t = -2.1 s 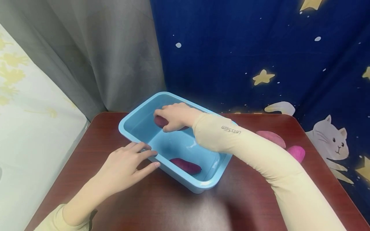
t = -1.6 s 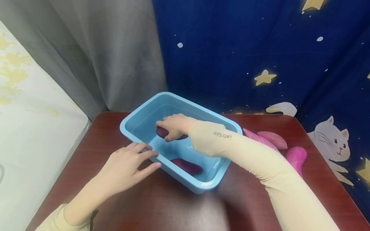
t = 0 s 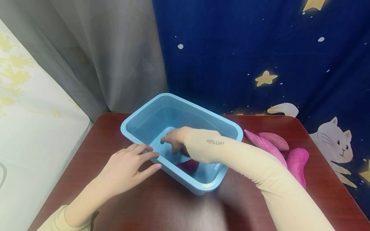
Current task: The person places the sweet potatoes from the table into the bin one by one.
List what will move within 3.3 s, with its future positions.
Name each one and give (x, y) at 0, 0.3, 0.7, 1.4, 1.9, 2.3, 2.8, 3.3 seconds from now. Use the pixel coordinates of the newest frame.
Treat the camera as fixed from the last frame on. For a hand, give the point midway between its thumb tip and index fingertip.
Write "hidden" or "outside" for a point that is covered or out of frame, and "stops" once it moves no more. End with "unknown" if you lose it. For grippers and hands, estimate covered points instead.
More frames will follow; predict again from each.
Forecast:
right hand: (165, 149) (161, 137) (166, 128) (179, 118) (191, 117) (199, 116) (208, 116) unknown

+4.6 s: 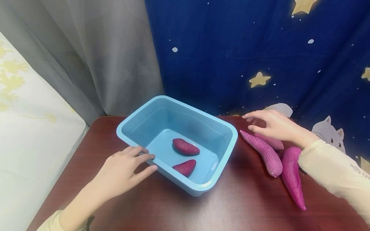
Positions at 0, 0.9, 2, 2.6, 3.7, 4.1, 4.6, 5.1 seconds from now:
right hand: (245, 123) (254, 133) (257, 144) (258, 147) (256, 148) stops

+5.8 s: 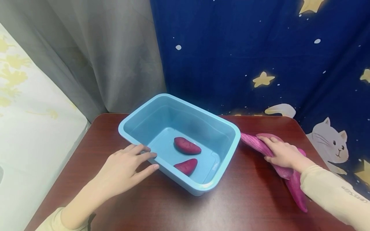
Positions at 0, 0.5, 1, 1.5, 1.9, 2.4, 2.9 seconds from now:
long ridged magenta sweet potato: (270, 152) (275, 154) (283, 155) (290, 154) (298, 152) (302, 145) hidden
right hand: (259, 148) (265, 150) (273, 150) (280, 150) (287, 147) (292, 141) unknown

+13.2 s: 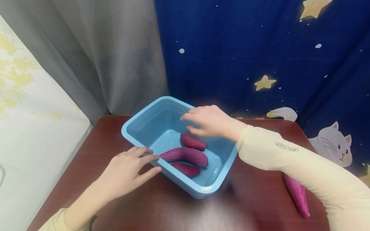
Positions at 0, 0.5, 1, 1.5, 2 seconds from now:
right hand: (182, 124) (195, 122) (211, 117) (229, 115) (242, 117)

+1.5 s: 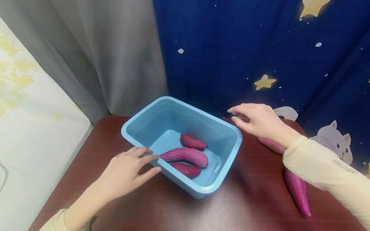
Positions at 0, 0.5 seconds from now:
right hand: (228, 115) (241, 117)

